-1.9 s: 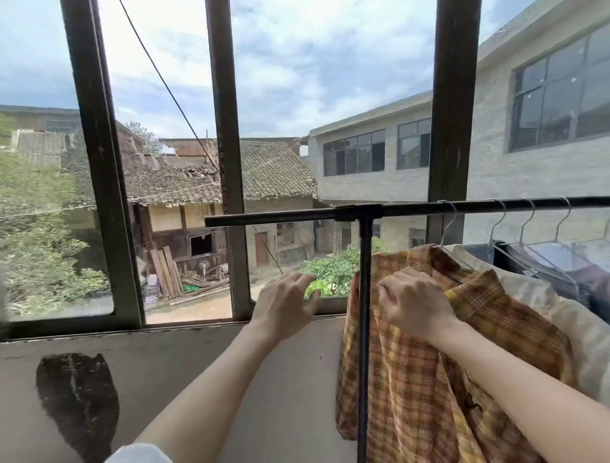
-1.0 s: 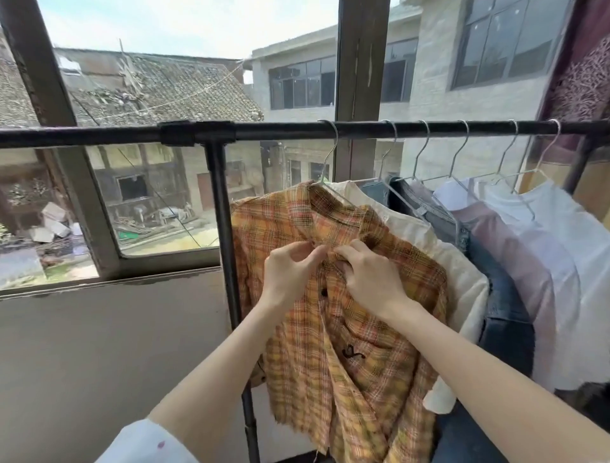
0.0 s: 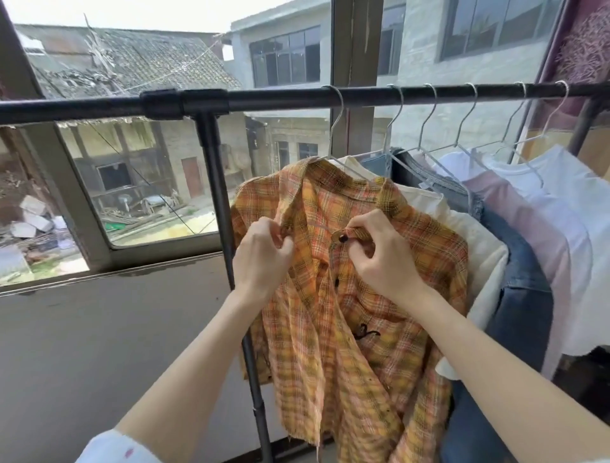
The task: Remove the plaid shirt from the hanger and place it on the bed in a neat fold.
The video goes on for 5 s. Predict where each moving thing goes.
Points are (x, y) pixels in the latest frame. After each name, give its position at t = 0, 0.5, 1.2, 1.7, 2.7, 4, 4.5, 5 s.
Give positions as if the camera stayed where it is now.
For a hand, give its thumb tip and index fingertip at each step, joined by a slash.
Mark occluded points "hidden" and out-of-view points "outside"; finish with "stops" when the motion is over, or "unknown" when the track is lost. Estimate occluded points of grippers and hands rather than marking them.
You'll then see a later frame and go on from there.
yellow plaid shirt: (348, 310) (354, 303) (376, 299) (356, 321) outside hidden hidden hidden
white wire hanger: (333, 163) (333, 163) (354, 236) (403, 183) (403, 183) hidden hidden hidden
left hand: (289, 232)/(278, 229) (374, 206)/(387, 172) (355, 190)/(344, 195) (293, 220)/(289, 208) (140, 392)/(147, 393) unknown
right hand: (347, 241)/(345, 230) (413, 227)/(405, 212) (481, 187)/(459, 174) (434, 205)/(416, 188) (285, 395)/(264, 397) unknown

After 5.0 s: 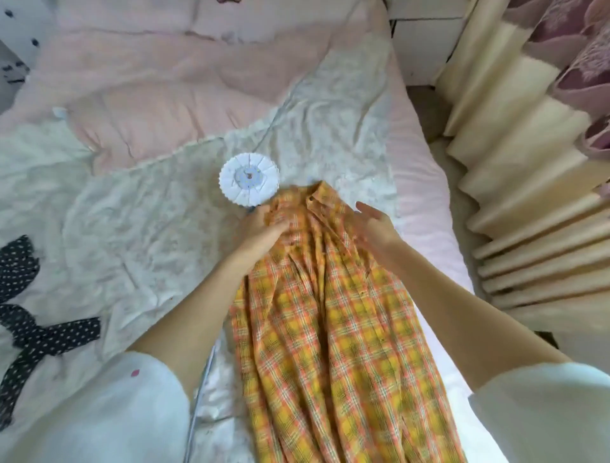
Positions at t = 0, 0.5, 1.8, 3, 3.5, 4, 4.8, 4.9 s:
yellow plaid shirt: (338, 334) (325, 340) (308, 342) (313, 338) (317, 339) (311, 337) (322, 342) (324, 345)
left hand: (297, 214)/(279, 209) (296, 324)/(284, 307) (200, 385)/(187, 392) (330, 344)/(335, 349) (334, 339)/(325, 343) (334, 393)/(334, 395) (356, 428)/(331, 418) (356, 425)/(332, 415)
right hand: (354, 216)/(354, 203) (358, 326)/(367, 323) (326, 405)/(321, 387) (400, 377)/(408, 381) (457, 317)/(460, 320) (385, 427)/(374, 421) (436, 448)/outside (439, 440)/(429, 462)

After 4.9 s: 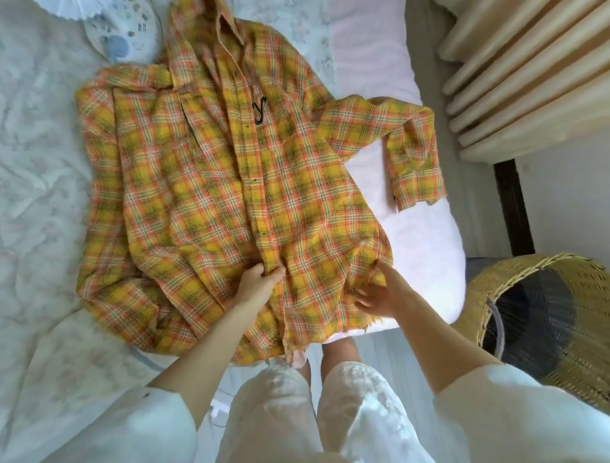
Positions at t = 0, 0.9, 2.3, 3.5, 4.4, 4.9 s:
yellow plaid shirt: (243, 196) (249, 193) (263, 166) (258, 181) (244, 185) (243, 191)
left hand: (284, 263)/(267, 261) (303, 288)/(286, 273) (265, 61)/(211, 32) (231, 94)/(230, 102) (267, 210)/(247, 202) (271, 247)/(256, 242)
right hand: (369, 263)/(359, 281) (359, 276)/(373, 242) (399, 35)/(397, 30) (332, 111)/(343, 111) (277, 281)/(273, 277) (317, 303)/(305, 302)

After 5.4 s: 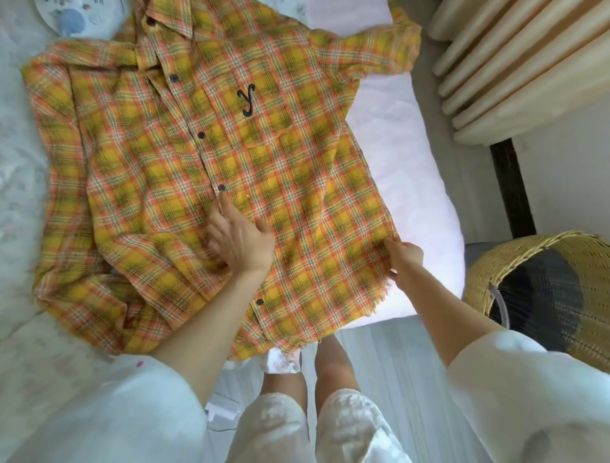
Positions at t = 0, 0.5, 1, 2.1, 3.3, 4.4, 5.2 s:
yellow plaid shirt: (219, 177) (233, 178) (232, 177) (199, 188) (221, 190) (229, 201) (222, 210)
left hand: (259, 218)/(220, 193) (327, 223)/(319, 187) (296, 250)/(287, 217) (114, 252)/(112, 247) (170, 294)/(175, 296) (196, 331)/(195, 325) (188, 352)/(178, 356)
right hand: (388, 239)/(386, 248) (423, 249)/(413, 263) (405, 262)/(433, 249) (177, 281)/(197, 277) (336, 287)/(346, 295) (382, 286)/(388, 286) (338, 300)/(372, 288)

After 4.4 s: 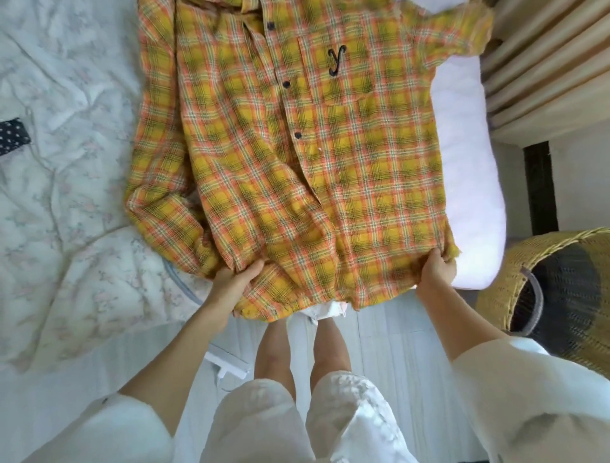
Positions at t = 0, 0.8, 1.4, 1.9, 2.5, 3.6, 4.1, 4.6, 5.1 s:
yellow plaid shirt: (305, 148) (302, 153) (290, 150) (304, 156) (303, 147) (269, 121) (267, 114) (258, 115) (245, 82)
left hand: (264, 262)/(259, 260) (253, 282)/(242, 285) (190, 258)/(198, 261) (234, 283)/(220, 291) (190, 232)/(167, 249) (99, 112)/(97, 106) (104, 38)/(92, 48) (130, 31)/outside outside
right hand: (435, 248)/(436, 251) (396, 253)/(427, 247) (302, 235)/(303, 234) (344, 255)/(351, 268) (323, 232)/(331, 202) (208, 133)/(218, 112) (234, 100)/(252, 74) (246, 69)/(266, 48) outside

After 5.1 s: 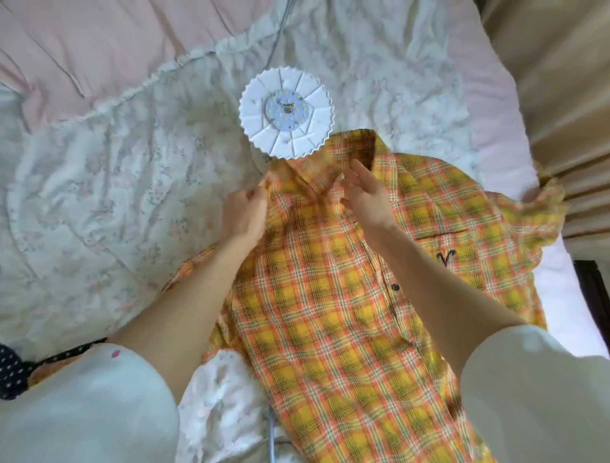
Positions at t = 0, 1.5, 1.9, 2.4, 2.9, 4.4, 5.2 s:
yellow plaid shirt: (372, 305) (361, 287) (372, 286) (363, 271) (380, 290) (404, 352) (406, 377)
left hand: (262, 185)/(267, 203) (249, 160)/(242, 167) (292, 172)/(297, 144) (310, 138)/(311, 137) (338, 180)/(333, 152) outside/(349, 460) outside
right hand: (348, 186)/(353, 163) (321, 156)/(317, 157) (366, 166)/(346, 153) (364, 153)/(350, 148) (389, 212)/(379, 192) outside outside

